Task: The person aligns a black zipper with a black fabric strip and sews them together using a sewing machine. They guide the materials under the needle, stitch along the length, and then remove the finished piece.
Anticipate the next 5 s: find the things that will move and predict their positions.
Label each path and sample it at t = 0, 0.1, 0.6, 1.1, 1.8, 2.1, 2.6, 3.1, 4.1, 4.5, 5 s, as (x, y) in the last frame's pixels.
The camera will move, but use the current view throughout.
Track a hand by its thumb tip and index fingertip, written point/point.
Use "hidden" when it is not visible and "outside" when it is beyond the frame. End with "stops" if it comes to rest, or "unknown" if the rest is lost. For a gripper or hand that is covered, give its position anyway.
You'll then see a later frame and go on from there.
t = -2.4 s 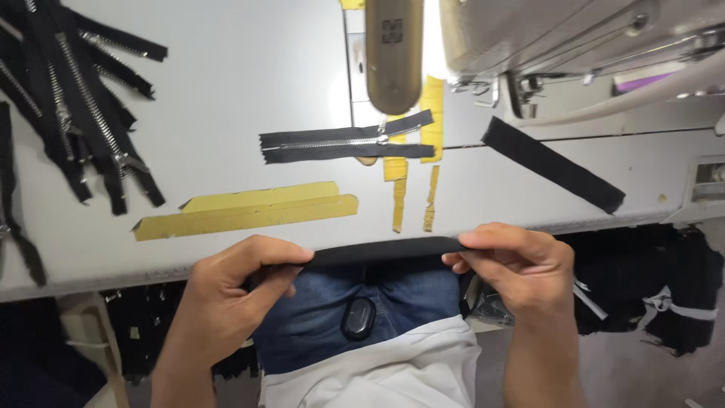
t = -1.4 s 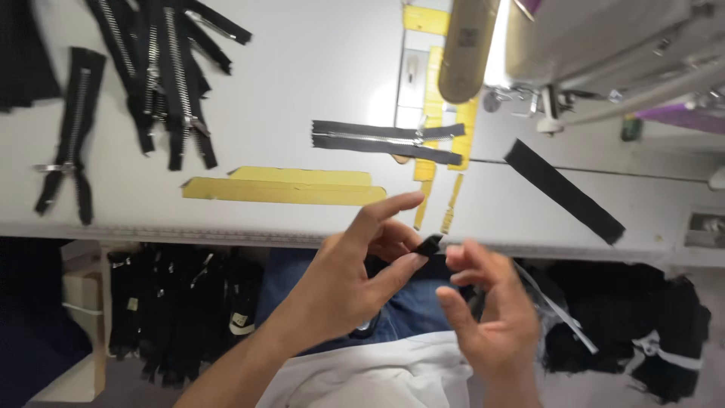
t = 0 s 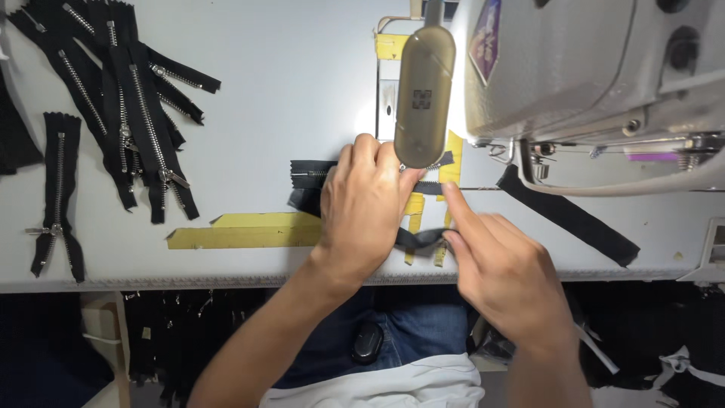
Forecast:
black zipper with metal teeth: (368, 176) (369, 174) (360, 172) (366, 181) (366, 181) (366, 181) (366, 181) (366, 181) (366, 181) (366, 181) (352, 182)
black fabric strip: (406, 239) (410, 237) (390, 233) (386, 247) (424, 312) (423, 331) (427, 328) (417, 329) (394, 180) (409, 178) (363, 180)
left hand: (419, 174)/(389, 169) (415, 170)/(392, 172) (366, 180)/(354, 191) (409, 292)/(374, 249) (458, 334)/(439, 315) (428, 351)/(421, 312) (415, 336)/(412, 323) (403, 333)/(398, 323) (404, 177)/(399, 176) (404, 186)/(398, 171) (389, 200)/(376, 184)
right hand: (456, 233)/(446, 186) (444, 227)/(436, 168) (463, 248)/(427, 177) (454, 261)/(441, 216) (482, 339)/(477, 332) (441, 335)/(458, 328) (447, 338)/(471, 321) (435, 333)/(445, 323) (453, 186)/(446, 186) (451, 190)/(475, 211) (442, 201)/(440, 201)

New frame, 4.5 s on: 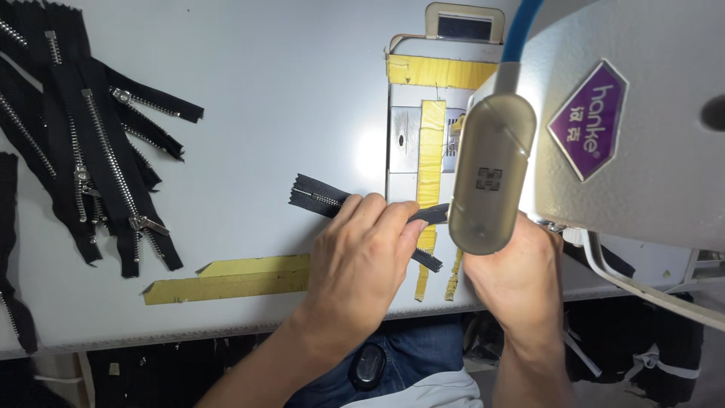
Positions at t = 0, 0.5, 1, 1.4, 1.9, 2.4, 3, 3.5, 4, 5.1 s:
black zipper with metal teeth: (332, 202) (366, 224) (332, 208) (337, 218) (340, 222) (336, 220) (331, 209) (341, 215) (340, 217) (322, 164)
black fabric strip: (424, 215) (374, 227) (361, 246) (370, 252) (372, 253) (361, 254) (359, 249) (371, 252) (369, 252) hidden
left hand: (421, 227)/(414, 210) (407, 246)/(394, 230) (446, 247)/(430, 246) (454, 247)/(467, 242) (456, 250)/(459, 249) (448, 254)/(443, 252) (441, 235)/(432, 235) (454, 243)/(442, 242) (455, 244)/(443, 249) (427, 164)/(421, 179)
right hand: (467, 227)/(495, 252) (466, 249)/(464, 248) (471, 236)/(468, 238) (467, 245)/(487, 222) (474, 242)/(498, 224) (465, 248)/(470, 237) (462, 240)/(469, 224) (471, 240)/(495, 222) (470, 239)/(501, 224) (456, 206)/(448, 218)

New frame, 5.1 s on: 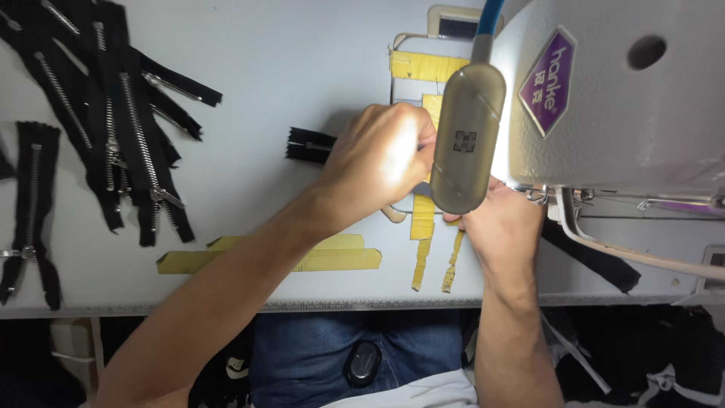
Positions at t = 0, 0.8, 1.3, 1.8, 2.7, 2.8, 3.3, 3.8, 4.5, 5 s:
black zipper with metal teeth: (328, 148) (330, 139) (329, 131) (323, 129) (377, 197) (377, 197) (400, 238) (397, 240) (380, 250) (387, 246)
black fabric strip: hidden hidden hidden (371, 148) (365, 210) (365, 210) (392, 242) (399, 247) (394, 225) (401, 221)
left hand: (426, 151)/(421, 165) (426, 131)/(433, 138) (426, 122)/(432, 135) (414, 140)/(427, 148) (376, 220)/(384, 203) (319, 247)/(322, 234) (372, 202)/(353, 223) (382, 207)/(360, 220) (375, 250)/(360, 262) (383, 236)/(374, 236)
right hand: (456, 197)/(448, 208) (492, 189)/(476, 196) (491, 154)/(520, 133) (503, 157)/(519, 145) (504, 251)/(503, 234) (468, 252)/(474, 234) (424, 293)/(431, 281) (423, 289)/(427, 271) (416, 286)/(423, 266) (415, 290)/(421, 271)

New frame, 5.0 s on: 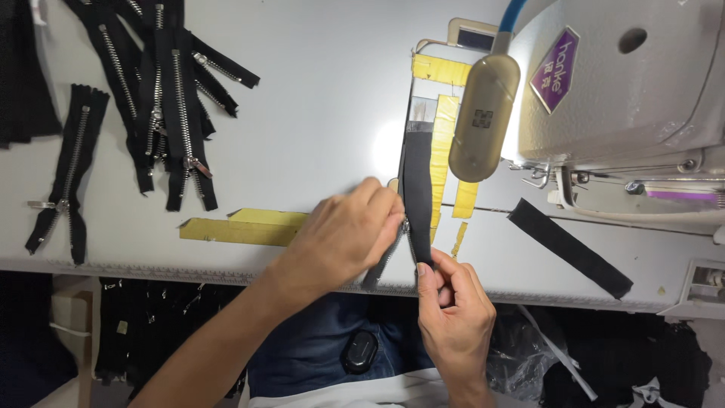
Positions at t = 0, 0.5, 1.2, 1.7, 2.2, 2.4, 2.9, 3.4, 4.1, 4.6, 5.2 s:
black zipper with metal teeth: (404, 221) (405, 216) (394, 219) (403, 210) (401, 217) (408, 208) (402, 211) (391, 210) (393, 200) (384, 202) (390, 208)
black fabric strip: (418, 198) (421, 202) (423, 208) (437, 177) (416, 214) (428, 214) (414, 192) (403, 194) (405, 187) (394, 186) (401, 190)
left hand: (399, 215)/(390, 215) (399, 227)/(392, 233) (387, 211)/(379, 206) (448, 182)/(420, 193) (406, 186)/(406, 177) (405, 201)/(407, 195) (404, 187)/(411, 172) (400, 167)/(405, 169) (410, 152)/(394, 151) (403, 153)/(391, 144) (400, 166)/(387, 146)
right hand: (424, 269)/(430, 253) (427, 272)/(428, 260) (425, 275)/(432, 258) (430, 267)/(428, 267) (417, 265)/(429, 247) (402, 267)/(439, 216) (416, 234)/(416, 224) (415, 236)/(420, 214) (409, 217)/(419, 194) (405, 218)/(396, 179) (403, 223)/(400, 182)

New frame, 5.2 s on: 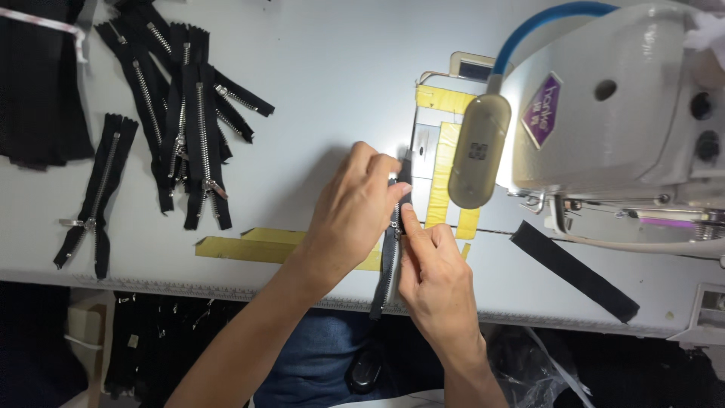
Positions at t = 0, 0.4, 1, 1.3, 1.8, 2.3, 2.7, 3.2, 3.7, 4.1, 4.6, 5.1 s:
black zipper with metal teeth: (395, 232) (400, 235) (398, 237) (400, 239) (441, 237) (434, 237) (430, 238) (432, 236) (430, 237) (440, 233) (445, 235) (450, 234)
black fabric strip: (406, 215) (406, 216) (407, 215) (409, 220) (453, 248) (454, 246) (451, 246) (451, 244) (447, 241) (452, 230) (450, 237) (455, 235)
left hand: (405, 191)/(393, 173) (396, 192)/(390, 188) (389, 198)/(405, 184) (401, 204)/(416, 195) (471, 208)/(476, 188) (458, 210)/(463, 205) (451, 199)/(452, 203) (459, 188)/(461, 198) (462, 184)/(450, 163) (423, 208)/(431, 212) (433, 207)/(439, 207) (449, 220)/(439, 210)
right hand: (407, 246)/(405, 207) (409, 248)/(405, 209) (409, 249)/(403, 209) (412, 250)/(410, 213) (457, 228)/(470, 208) (454, 215)/(468, 204) (460, 221)/(477, 214) (462, 218)/(483, 209) (456, 210)/(475, 205) (459, 209)/(471, 220) (461, 213)/(471, 225) (468, 229)/(457, 208)

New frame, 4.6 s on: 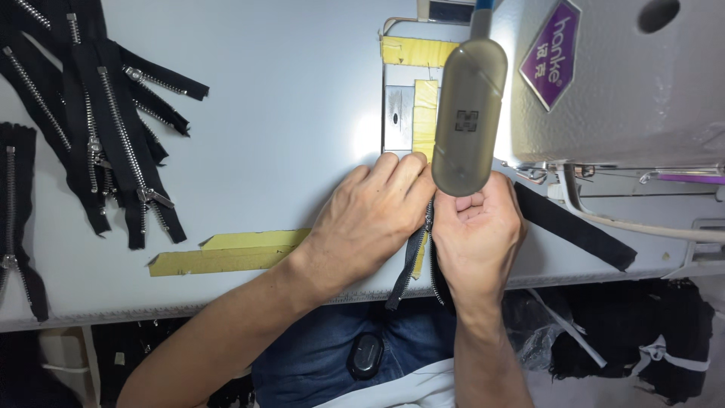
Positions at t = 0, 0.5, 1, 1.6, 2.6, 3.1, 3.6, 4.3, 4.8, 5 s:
black zipper with metal teeth: (429, 218) (434, 215) (432, 217) (430, 209) (431, 189) (432, 195) (433, 195) (432, 194) (437, 202) (439, 196)
black fabric strip: (436, 215) (441, 212) (440, 209) hidden (440, 193) (441, 200) (442, 201) (443, 204) (454, 216) (454, 212)
left hand: (412, 184)/(420, 183) (433, 197)/(420, 186) (444, 174)/(418, 156) (422, 186)/(420, 186) (424, 163)/(429, 141) (425, 166)/(425, 150) (424, 166)/(422, 160) (425, 166)/(424, 148) (434, 262)/(435, 244) (438, 259)/(440, 238)
right hand: (445, 185)/(458, 198) (455, 203)/(440, 181) (453, 213)/(452, 171) (452, 198)/(445, 187) (463, 186)/(449, 169) (459, 182)/(454, 187) (463, 182)/(457, 191) (450, 214)/(447, 186) (452, 273)/(458, 266) (455, 276)/(457, 275)

